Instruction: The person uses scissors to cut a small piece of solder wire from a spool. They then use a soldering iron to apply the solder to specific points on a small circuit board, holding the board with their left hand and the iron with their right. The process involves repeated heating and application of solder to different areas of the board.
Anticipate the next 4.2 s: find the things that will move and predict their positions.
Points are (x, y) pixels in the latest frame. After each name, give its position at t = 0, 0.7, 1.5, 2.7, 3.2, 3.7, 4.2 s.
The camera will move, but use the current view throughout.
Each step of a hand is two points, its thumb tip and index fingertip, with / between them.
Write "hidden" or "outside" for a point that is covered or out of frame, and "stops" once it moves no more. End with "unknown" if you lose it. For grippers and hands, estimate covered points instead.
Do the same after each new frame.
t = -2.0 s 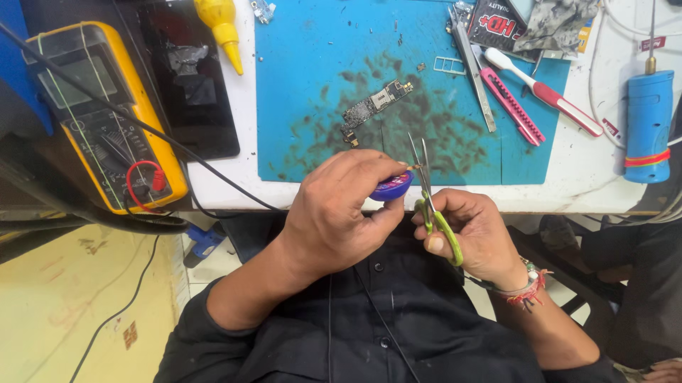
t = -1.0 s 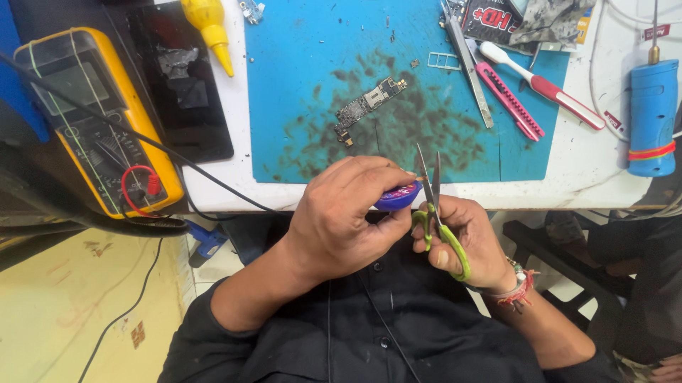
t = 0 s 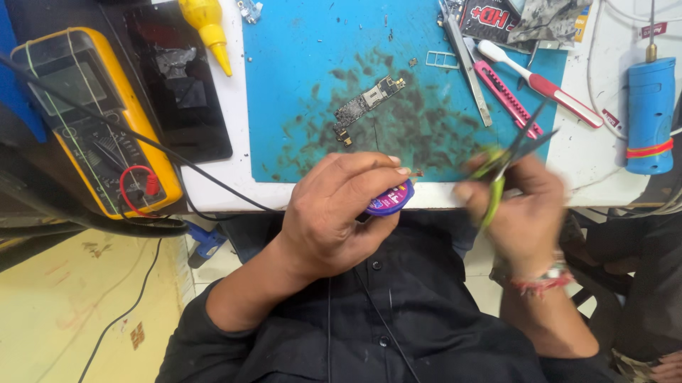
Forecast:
purple solder wick spool: (389, 198) (345, 188) (384, 195) (378, 172) (422, 255) (422, 249) (429, 239)
green-handled scissors: (504, 164) (569, 94) (632, 82) (378, 215) (401, 227) (409, 217) (410, 237)
left hand: (394, 202)/(402, 172) (371, 192)/(353, 171) (412, 217)/(407, 189) (389, 201)/(408, 186) (434, 292)/(436, 262) (433, 285)/(435, 253) (436, 279)/(440, 257)
right hand: (454, 188)/(478, 162) (554, 112)/(586, 108) (615, 77)/(623, 101) (388, 237)/(446, 204) (402, 263)/(375, 210) (405, 239)/(386, 201) (396, 248)/(386, 231)

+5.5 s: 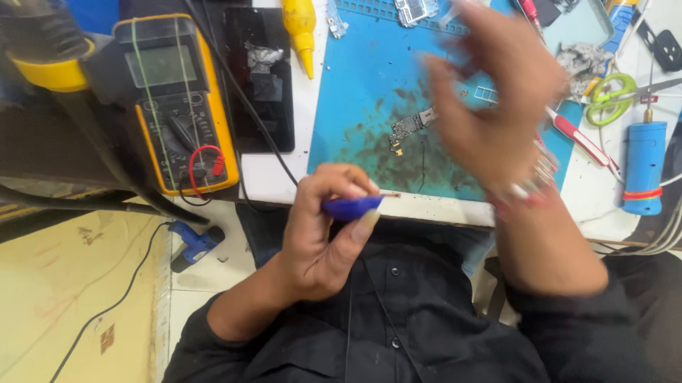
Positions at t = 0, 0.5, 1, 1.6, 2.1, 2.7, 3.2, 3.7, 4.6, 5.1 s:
purple solder wick spool: (353, 206) (206, 267) (301, 184) (398, 130) (397, 130) stops
dark grey soldering iron: hidden hidden (590, 51) (468, 201) (454, 201) (450, 202) (452, 206) (449, 205) stops
left hand: (368, 217)/(354, 191) (223, 289)/(174, 236) (321, 203)/(298, 163) (403, 143)/(398, 119) (400, 143)/(396, 121) stops

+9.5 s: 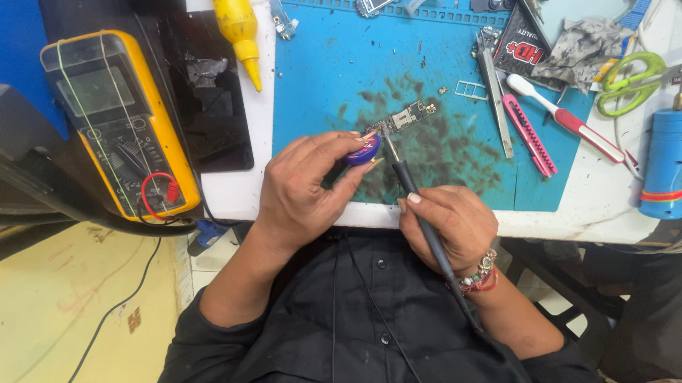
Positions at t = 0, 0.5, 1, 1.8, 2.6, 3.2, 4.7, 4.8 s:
left hand: (369, 165)/(360, 145) (369, 165)/(362, 142) (369, 169)/(356, 135) (371, 166)/(361, 113) (372, 163)/(362, 138) (376, 162)/(365, 136) (377, 154)/(368, 132) (376, 153)/(367, 131)

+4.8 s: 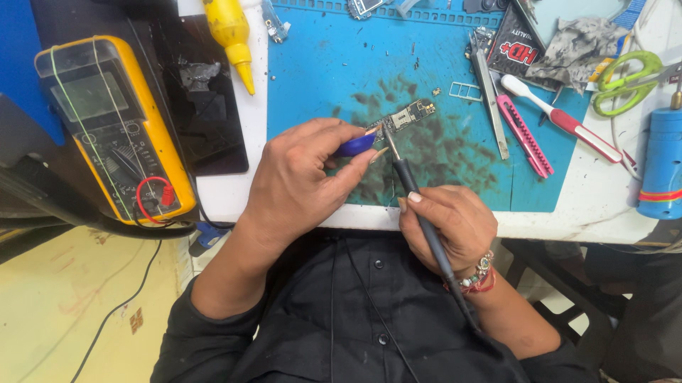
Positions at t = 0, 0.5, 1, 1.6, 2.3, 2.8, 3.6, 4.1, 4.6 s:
purple solder wick spool: (355, 145) (356, 143) (356, 150) (345, 157) (344, 156) (343, 156) (338, 151) (329, 130) (329, 130)
left hand: (371, 155)/(362, 133) (373, 153)/(366, 131) (369, 165)/(356, 133) (363, 170)/(351, 98) (364, 164)/(354, 87) (365, 167)/(353, 89) (358, 166)/(357, 152) (355, 168)/(359, 140) (364, 162)/(359, 158)

